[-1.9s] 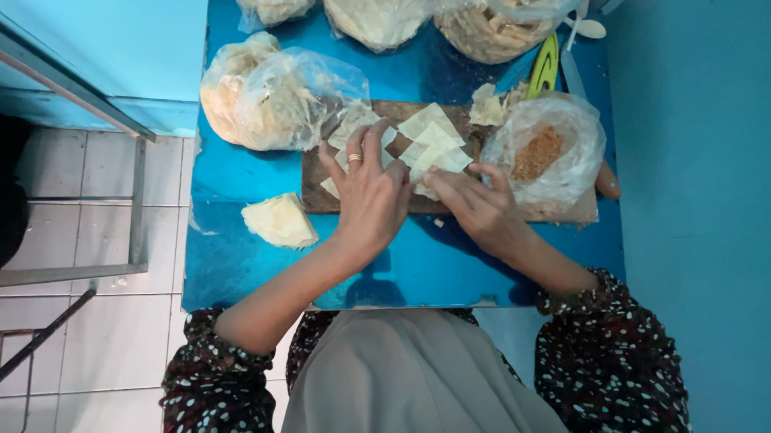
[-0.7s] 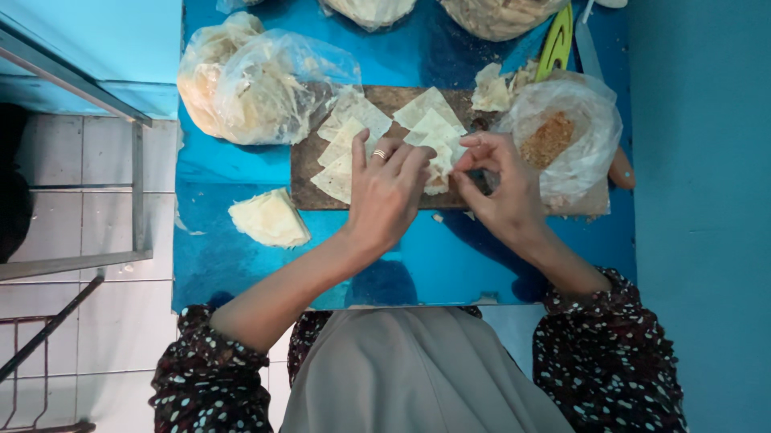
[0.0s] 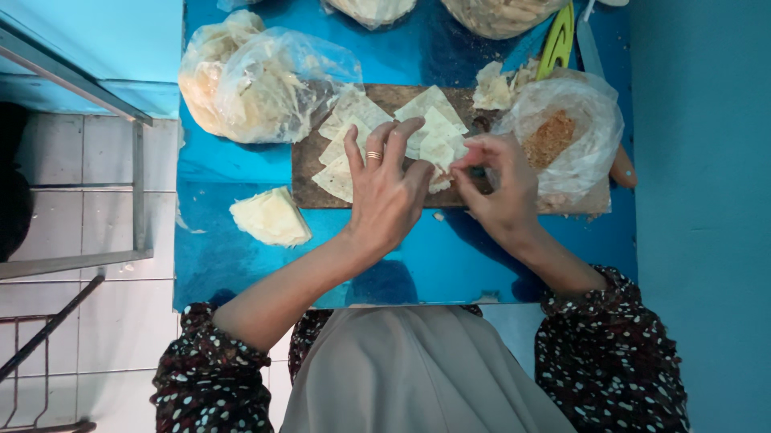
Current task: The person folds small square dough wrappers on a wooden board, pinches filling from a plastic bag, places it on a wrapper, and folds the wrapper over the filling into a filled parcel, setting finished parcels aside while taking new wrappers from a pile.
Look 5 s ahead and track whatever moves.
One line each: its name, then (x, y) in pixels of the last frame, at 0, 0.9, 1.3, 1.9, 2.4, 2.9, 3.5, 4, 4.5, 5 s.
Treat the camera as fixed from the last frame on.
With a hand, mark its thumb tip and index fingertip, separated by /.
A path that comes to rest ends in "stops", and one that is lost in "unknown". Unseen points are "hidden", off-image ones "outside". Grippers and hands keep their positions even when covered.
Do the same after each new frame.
pale dough wrapper: (438, 172) (434, 168) (432, 160) (432, 158) (430, 157) (431, 158) (432, 157) (432, 156) (433, 156) (427, 150)
left hand: (427, 175)/(419, 174) (421, 176)/(414, 172) (423, 164)/(415, 161) (419, 164)/(417, 159) (411, 166)/(426, 152) (421, 161)/(419, 156) (419, 155)/(418, 150) (421, 152)/(419, 150) (422, 148)/(415, 146) (411, 140)/(420, 106)
right hand: (456, 171)/(472, 141) (442, 185)/(450, 156) (439, 166)/(445, 138) (439, 162)/(451, 143) (440, 158)/(448, 149) (442, 162)/(445, 157) (439, 156)/(445, 144) (436, 157)/(443, 145) (436, 152)/(442, 135) (443, 121)/(438, 108)

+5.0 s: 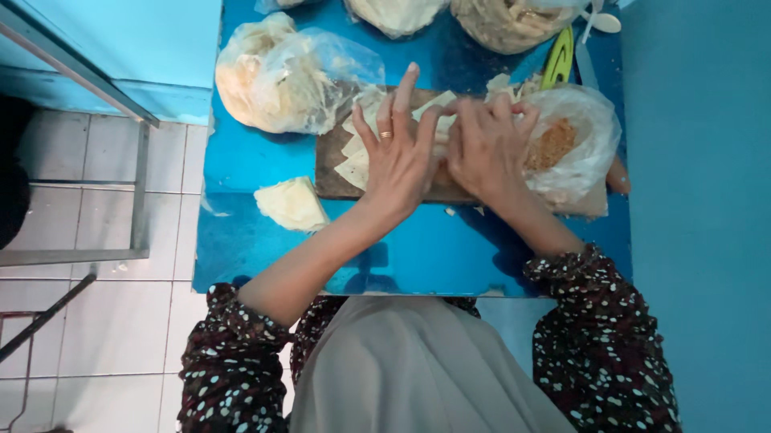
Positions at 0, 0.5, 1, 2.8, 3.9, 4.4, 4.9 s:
pale dough wrapper: (443, 125) (443, 125) (443, 125) (456, 160) (441, 159) (450, 168) (451, 168)
left hand: (425, 141)/(436, 110) (435, 159)/(429, 157) (429, 172)/(431, 162) (439, 196)/(445, 182) (421, 175)/(413, 158) (414, 172)/(409, 170) (415, 178)/(409, 176)
right hand: (455, 125)/(452, 112) (460, 120)/(469, 94) (453, 127)/(459, 122) unknown

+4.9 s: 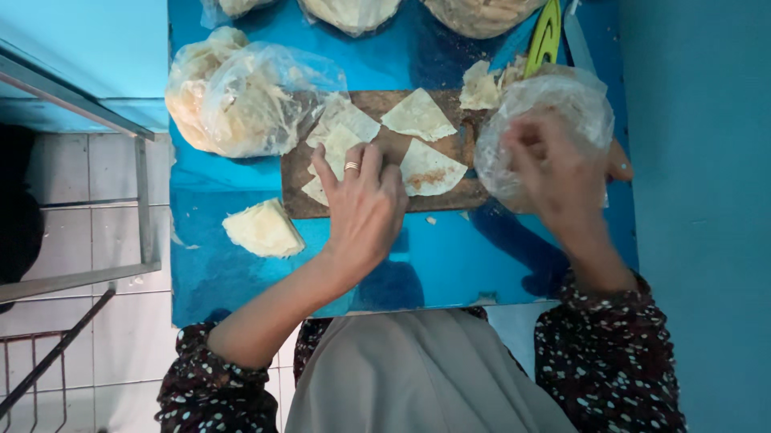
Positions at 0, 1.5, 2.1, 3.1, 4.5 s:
left hand: (394, 183)/(387, 182) (401, 185)/(403, 165) (380, 188)/(382, 177) (409, 189)/(423, 164) (403, 183)/(396, 178)
right hand: (504, 149)/(514, 130) (457, 175)/(460, 151) (450, 176)/(456, 146) (446, 172)/(457, 142) (430, 180)/(431, 173)

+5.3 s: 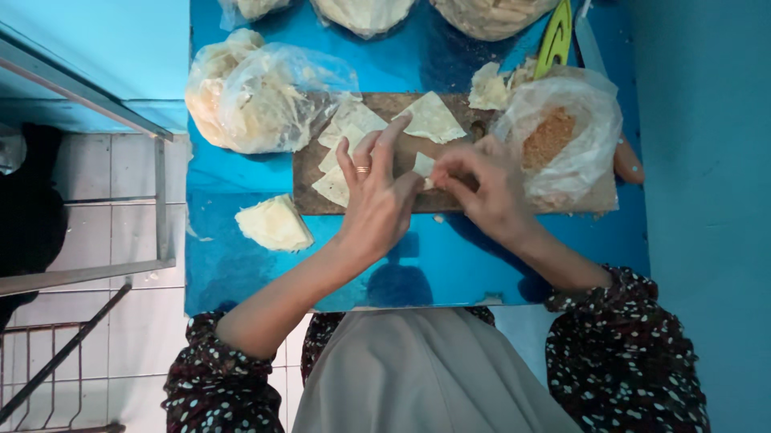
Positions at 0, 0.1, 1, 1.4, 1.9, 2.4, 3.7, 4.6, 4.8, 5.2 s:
pale dough wrapper: (425, 173) (426, 174) (424, 174) (424, 170) (424, 164) (412, 153) hidden hidden hidden hidden
pale dough wrapper: (432, 120) (432, 120) (432, 120) (432, 120) (432, 120) (432, 120) (431, 115) (441, 157) (434, 160) (413, 156)
left hand: (418, 190)/(413, 186) (415, 190)/(410, 182) (415, 184)/(412, 181) (419, 179)/(409, 176) (411, 171)/(408, 167) (378, 137)/(395, 101) (410, 147)/(416, 119) (423, 176)/(426, 163) (408, 164)/(404, 154) (403, 164)/(399, 142)
right hand: (441, 185)/(443, 170) (440, 186)/(439, 175) (435, 185)/(439, 173) (440, 179)/(442, 168) (437, 168)/(439, 156) (425, 125)/(410, 108) unknown

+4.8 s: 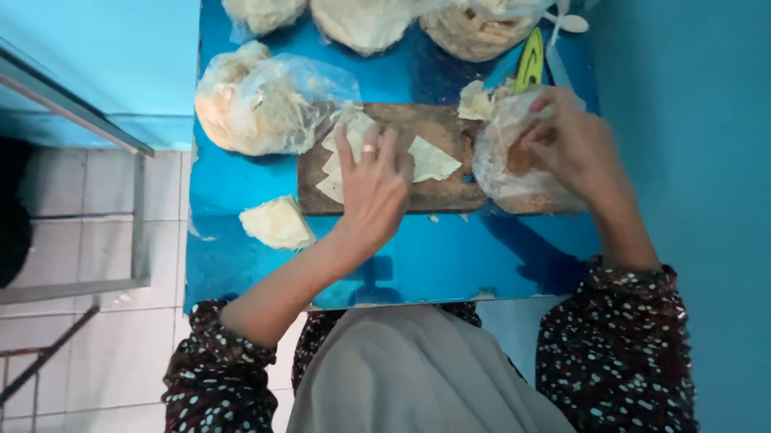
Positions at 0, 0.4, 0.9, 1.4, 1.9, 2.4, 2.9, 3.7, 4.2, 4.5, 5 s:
pale dough wrapper: (431, 161) (413, 159) (427, 161) (432, 162) (428, 162) (429, 166) (422, 155) (421, 169) (420, 166) stops
left hand: (403, 171)/(399, 162) (398, 170)/(394, 150) (394, 180)/(393, 168) (412, 174)/(411, 167) (416, 174)/(421, 160) (406, 188)/(406, 173) (412, 165)/(406, 152) (409, 175)/(408, 156) (413, 180)/(408, 170) (406, 174)/(400, 166) (408, 173)/(405, 159)
right hand: (524, 142)/(538, 109) (423, 171)/(428, 152) (460, 165)/(454, 135) (453, 174)/(454, 134) (443, 172)/(456, 134) (436, 183)/(439, 158) (427, 161)/(428, 141) (426, 181)/(426, 153) (424, 177)/(423, 158) (427, 181)/(427, 164) (425, 178)/(426, 150)

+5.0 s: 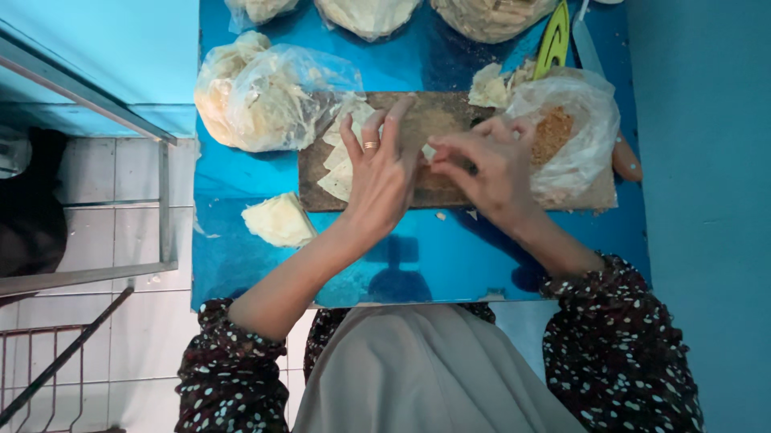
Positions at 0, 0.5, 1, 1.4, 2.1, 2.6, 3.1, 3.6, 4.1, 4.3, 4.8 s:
plastic bag of brown filling: (559, 136) (559, 136) (559, 136) (559, 136) (559, 136) (566, 137) (575, 125) (554, 133) stops
torn dough wrapper scrap: (487, 87) (487, 87) (487, 87) (487, 87) (487, 87) (487, 87) (487, 87) (487, 84) (455, 80) (495, 97) (488, 159)
left hand: (417, 164)/(413, 149) (391, 128)/(402, 101) (363, 112)/(375, 72) (368, 117)/(382, 80) (383, 135)/(393, 114) (419, 177)/(422, 162) (419, 187)/(423, 167) (421, 167)/(421, 153) (417, 153)/(415, 144) (412, 139)/(407, 131) (396, 122)/(388, 108)
right hand: (435, 170)/(435, 141) (433, 136)/(429, 105) (435, 153)/(421, 107) (443, 160)/(421, 117) (503, 153)/(494, 107) (529, 149)/(510, 120) (500, 149)/(490, 134) (484, 112)/(479, 58) (484, 84)/(466, 51) (528, 113)/(494, 86) (510, 176)/(494, 174)

